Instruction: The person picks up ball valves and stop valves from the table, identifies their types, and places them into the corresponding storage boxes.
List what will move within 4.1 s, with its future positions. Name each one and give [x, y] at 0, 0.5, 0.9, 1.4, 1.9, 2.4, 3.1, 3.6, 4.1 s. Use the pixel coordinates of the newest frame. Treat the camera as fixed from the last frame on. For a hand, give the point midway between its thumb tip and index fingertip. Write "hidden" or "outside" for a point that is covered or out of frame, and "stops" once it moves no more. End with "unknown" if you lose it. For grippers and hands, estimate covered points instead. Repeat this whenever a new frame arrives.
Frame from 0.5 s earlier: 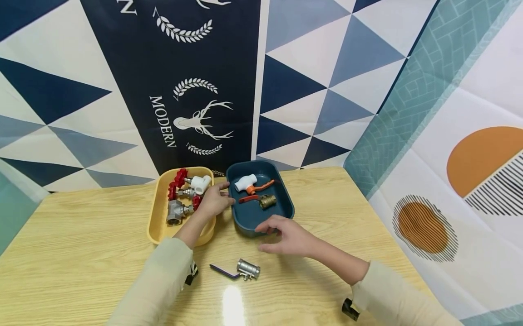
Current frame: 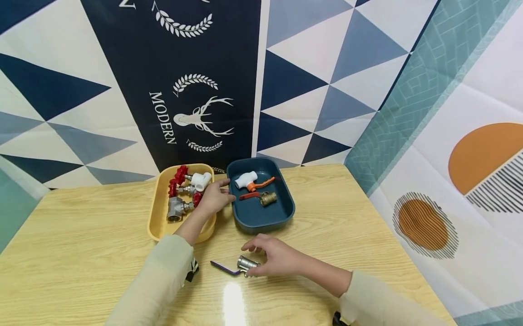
silver ball valve with blue lever handle: [247, 265] [246, 265] [245, 265] [247, 265] [253, 258] [260, 244] [268, 222] [272, 210] [268, 211]
right hand: [253, 262] [246, 268] [248, 268] [252, 268] [257, 259] [263, 247] [273, 224] [275, 211] [274, 212]

